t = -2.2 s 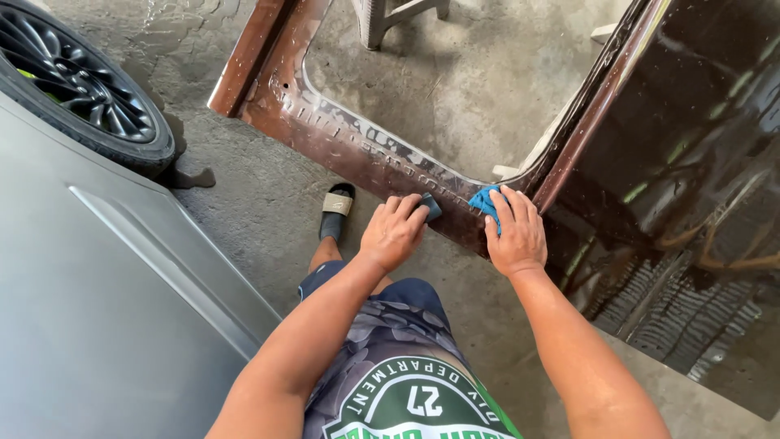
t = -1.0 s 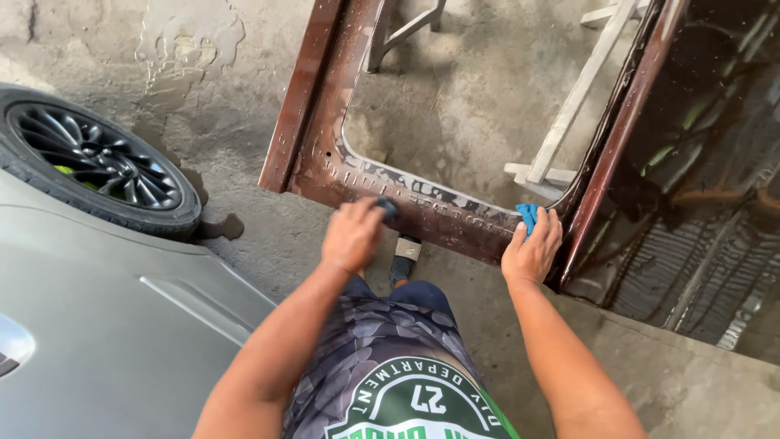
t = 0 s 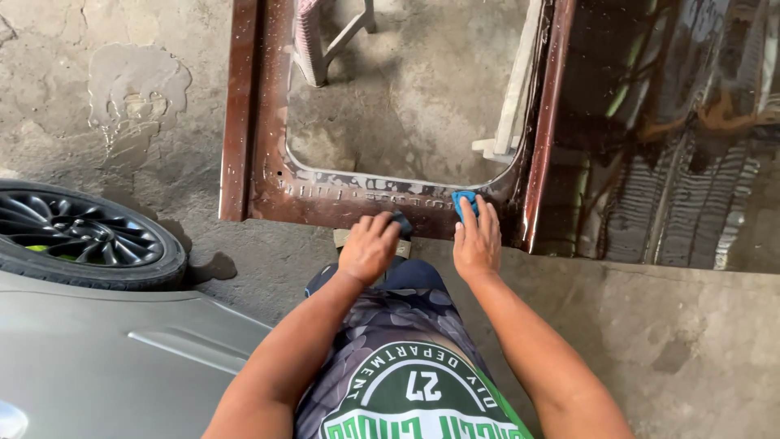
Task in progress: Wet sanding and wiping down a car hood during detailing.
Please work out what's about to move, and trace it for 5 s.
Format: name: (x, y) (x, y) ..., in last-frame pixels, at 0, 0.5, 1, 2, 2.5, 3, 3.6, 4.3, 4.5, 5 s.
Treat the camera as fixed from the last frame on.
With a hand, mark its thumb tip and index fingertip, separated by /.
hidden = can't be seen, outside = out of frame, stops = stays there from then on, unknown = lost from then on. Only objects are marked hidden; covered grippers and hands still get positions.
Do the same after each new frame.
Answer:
dark gray sandpaper block: (400, 224) (409, 218) (577, 232) (637, 207) (634, 195) (628, 186) (659, 243) (695, 209) (668, 196) (673, 225)
blue cloth: (464, 202) (474, 225) (670, 175) (683, 221) (675, 226) (690, 230) (689, 229) (750, 215) (715, 220) (718, 230)
left hand: (387, 234)/(388, 220) (403, 232)/(398, 215) (554, 249)/(555, 231) (602, 221)/(609, 208) (599, 210)/(603, 197) (591, 203)/(598, 188) (619, 253)/(630, 246) (654, 222)/(659, 207) (636, 203)/(634, 189) (643, 229)/(640, 215)
right hand: (460, 225)/(464, 199) (485, 239)/(474, 224) (660, 191)/(686, 169) (666, 229)/(694, 214) (653, 235)/(686, 220) (666, 245)/(689, 226) (666, 250)/(686, 227) (750, 234)/(760, 222) (734, 224)/(731, 216) (737, 236)/(740, 224)

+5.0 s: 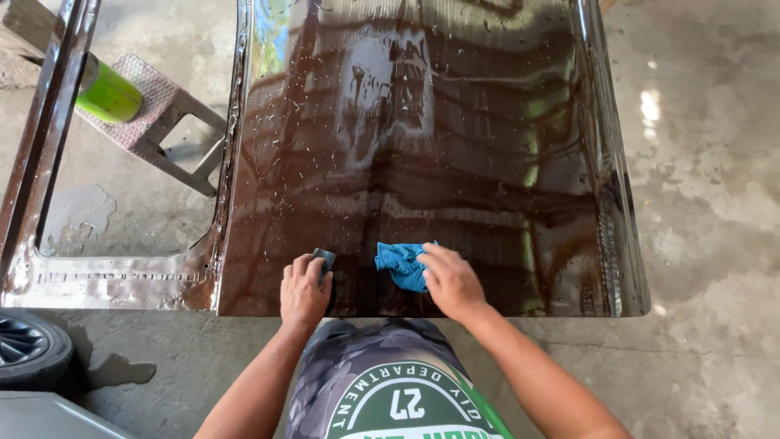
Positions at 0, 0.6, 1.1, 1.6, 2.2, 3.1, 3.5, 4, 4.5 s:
dark gray sandpaper block: (322, 262) (327, 272) (304, 293) (314, 281) (320, 254) (448, 207) (513, 212) (489, 174) (518, 156)
blue cloth: (403, 265) (424, 233) (269, 228) (283, 232) (284, 237) (331, 214) (480, 230) (358, 203) (370, 210)
left hand: (330, 273)/(322, 258) (336, 293)/(331, 253) (266, 258)/(252, 232) (282, 267)/(281, 227) (286, 271)/(289, 239) (352, 236)/(343, 199) (494, 258)/(489, 221) (376, 223)/(358, 198) (389, 229)/(370, 203)
right hand: (430, 269)/(427, 255) (431, 252)/(429, 238) (293, 256)/(290, 226) (343, 282)/(325, 264) (320, 274)/(330, 259) (454, 229)/(454, 214) (518, 233)/(520, 219) (494, 197)/(489, 185) (516, 177)/(516, 164)

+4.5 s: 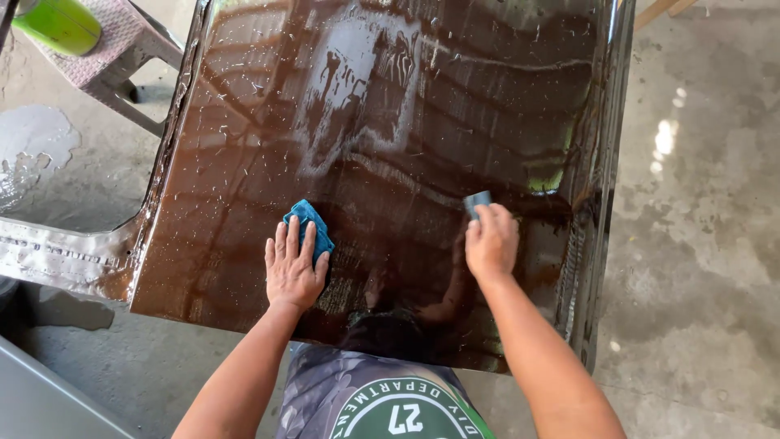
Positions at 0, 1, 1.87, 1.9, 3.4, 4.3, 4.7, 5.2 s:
dark gray sandpaper block: (478, 206) (456, 197) (392, 198) (376, 217) (373, 166) (495, 158) (459, 186) (398, 232)
blue cloth: (308, 230) (295, 219) (340, 192) (341, 193) (330, 183) stops
left hand: (327, 255)/(310, 222) (316, 239)/(295, 209) (351, 219)/(345, 182) (352, 219)/(348, 181) (343, 211)/(334, 175) stops
right hand: (474, 224)/(477, 210) (459, 217)/(459, 205) (404, 222)/(401, 215) (389, 237)/(384, 233) (387, 185)/(383, 179) (489, 177)/(495, 165) (460, 206)/(455, 197) (407, 253)/(402, 247)

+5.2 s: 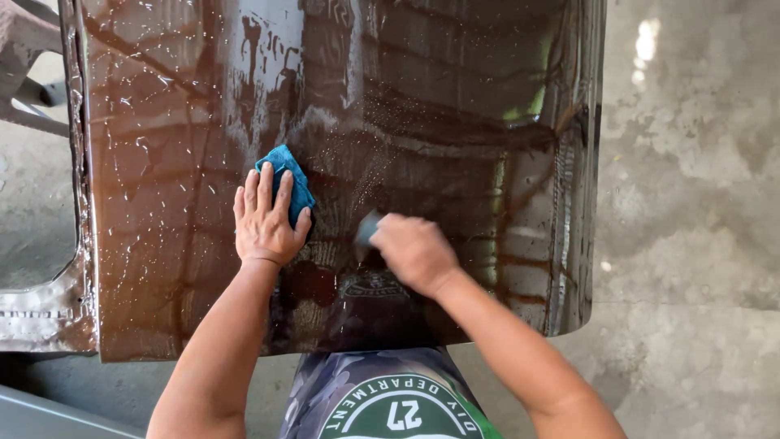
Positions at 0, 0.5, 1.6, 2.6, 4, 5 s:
dark gray sandpaper block: (369, 229) (336, 273) (487, 236) (349, 282) (366, 264) (534, 247)
blue cloth: (285, 182) (287, 180) (285, 184) (286, 183) (291, 193) (505, 206)
left hand: (306, 211)/(286, 172) (308, 211)/(289, 172) (307, 212)/(287, 172) (307, 213)/(288, 174) (310, 222)/(290, 182) (524, 234)/(518, 194)
right hand: (384, 248)/(378, 243) (355, 292)/(341, 279) (478, 250)/(488, 236) (364, 298)/(355, 285) (378, 284)/(369, 276) (531, 264)/(535, 246)

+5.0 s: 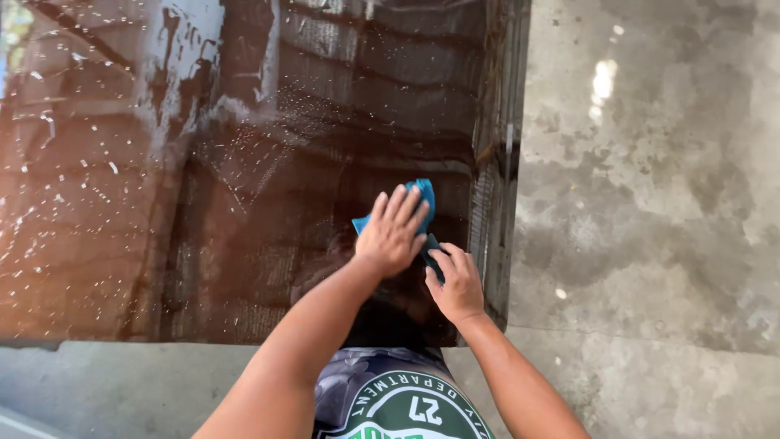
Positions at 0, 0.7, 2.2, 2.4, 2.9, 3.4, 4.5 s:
dark gray sandpaper block: (433, 252) (429, 228) (381, 264) (424, 253) (435, 229) (357, 255) (289, 317)
blue cloth: (405, 209) (289, 264) (204, 286) (227, 274) (262, 266) (258, 276) (257, 277)
left hand: (422, 238)/(418, 198) (315, 291)/(300, 252) (226, 313)/(212, 273) (255, 295)/(231, 263) (285, 293)/(263, 259) (270, 307)/(263, 268) (273, 306)/(264, 268)
right hand: (429, 269)/(433, 251) (432, 247)/(433, 228) (381, 282)/(385, 267) (418, 268)/(425, 256) (428, 245)/(433, 231) (362, 273)/(358, 263) (309, 333)/(298, 324)

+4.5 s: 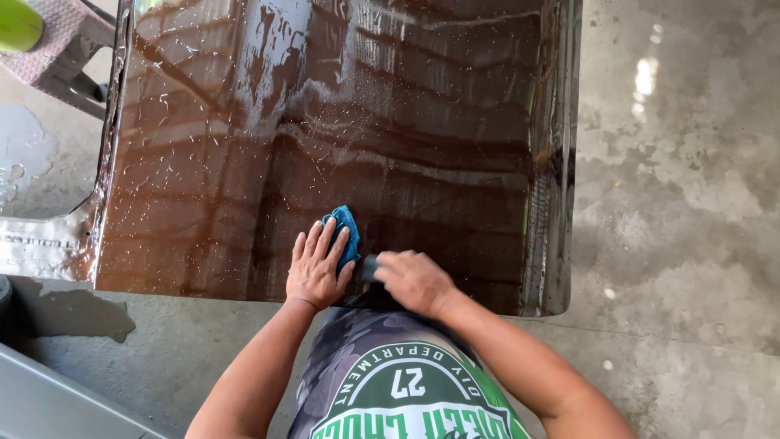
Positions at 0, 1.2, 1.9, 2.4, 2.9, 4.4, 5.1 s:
dark gray sandpaper block: (372, 268) (375, 238) (408, 152) (333, 182) (415, 191) (519, 230) (372, 273)
blue cloth: (339, 235) (341, 234) (341, 235) (341, 231) (343, 221) (468, 239) (279, 252)
left hand: (352, 263)/(345, 227) (352, 263)/(345, 227) (352, 263)/(344, 226) (352, 263)/(345, 227) (357, 251)/(347, 213) (484, 271)/(488, 234) (301, 274)/(284, 241)
right hand: (390, 284)/(380, 275) (389, 256)/(382, 245) (416, 170)/(407, 157) (345, 198)/(332, 184) (418, 210)/(415, 199) (515, 245)/(520, 225) (378, 291)/(372, 273)

